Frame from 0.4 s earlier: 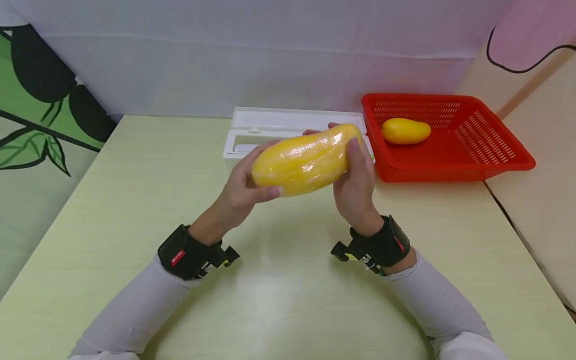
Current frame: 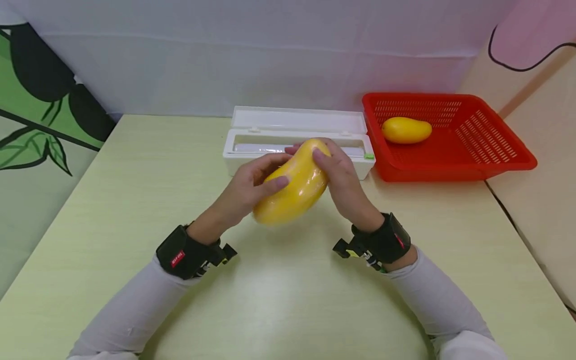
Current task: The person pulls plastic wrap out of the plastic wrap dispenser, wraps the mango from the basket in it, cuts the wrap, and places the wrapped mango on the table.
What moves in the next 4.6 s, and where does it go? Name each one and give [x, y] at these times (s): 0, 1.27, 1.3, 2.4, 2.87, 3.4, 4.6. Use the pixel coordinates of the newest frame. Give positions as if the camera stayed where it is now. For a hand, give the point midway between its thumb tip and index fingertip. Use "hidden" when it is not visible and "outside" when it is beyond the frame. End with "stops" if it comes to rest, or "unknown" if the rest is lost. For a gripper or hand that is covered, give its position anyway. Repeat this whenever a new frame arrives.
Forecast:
plastic-wrapped yellow mango: [292, 184] [280, 197] [277, 196] [197, 181] [183, 188] [178, 189] [167, 182]
left hand: [285, 167] [276, 170] [273, 168] [198, 151] [183, 157] [175, 159] [180, 150]
right hand: [300, 148] [293, 150] [293, 150] [321, 127] [324, 134] [364, 124] [397, 114]

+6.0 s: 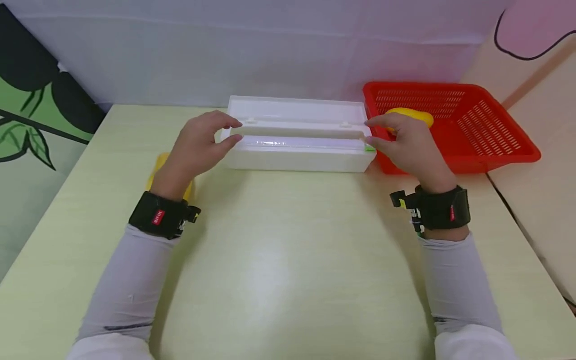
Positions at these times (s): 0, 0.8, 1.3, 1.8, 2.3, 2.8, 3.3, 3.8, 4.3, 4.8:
left hand: [233, 133] [237, 145] [234, 146] [232, 144] [230, 140] [228, 137] [227, 133] [225, 130] [226, 129] [224, 126]
right hand: [357, 133] [338, 151] [338, 149] [339, 148] [340, 146] [341, 140] [343, 136] [343, 135] [344, 136] [347, 131]

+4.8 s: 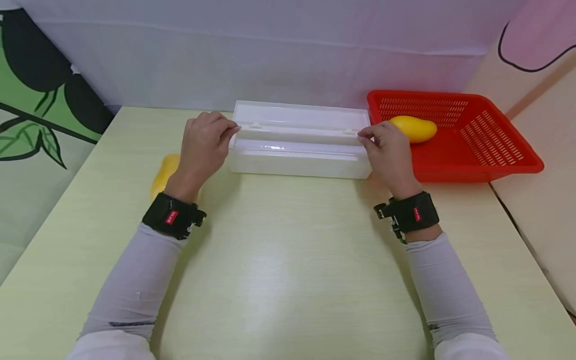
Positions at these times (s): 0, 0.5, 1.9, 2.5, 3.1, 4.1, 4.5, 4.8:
clear plastic wrap sheet: [299, 140] [299, 138] [299, 132] [300, 130] [300, 128] stops
left hand: [230, 129] [228, 125] [221, 115] [219, 110] [215, 107] [211, 102] stops
right hand: [350, 137] [353, 131] [362, 118] [367, 114] [369, 111] [374, 107] [376, 105] [379, 104]

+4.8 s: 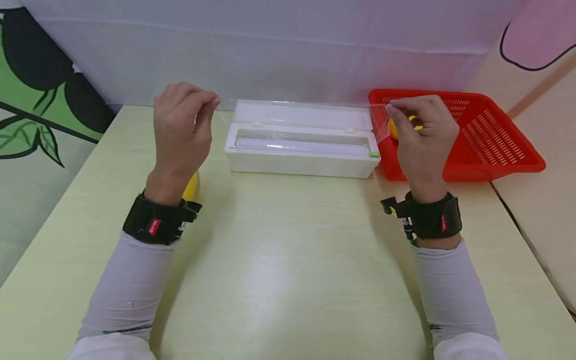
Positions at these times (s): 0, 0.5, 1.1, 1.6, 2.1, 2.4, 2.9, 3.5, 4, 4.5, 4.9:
left hand: [211, 98] [209, 96] [207, 95] [205, 92] [203, 89] [201, 87] [196, 82] [194, 81] [192, 82] [190, 79] [189, 78]
right hand: [384, 102] [386, 100] [390, 99] [393, 96] [400, 93] [402, 91] [406, 89] [411, 87] [416, 89] [422, 86] [427, 85]

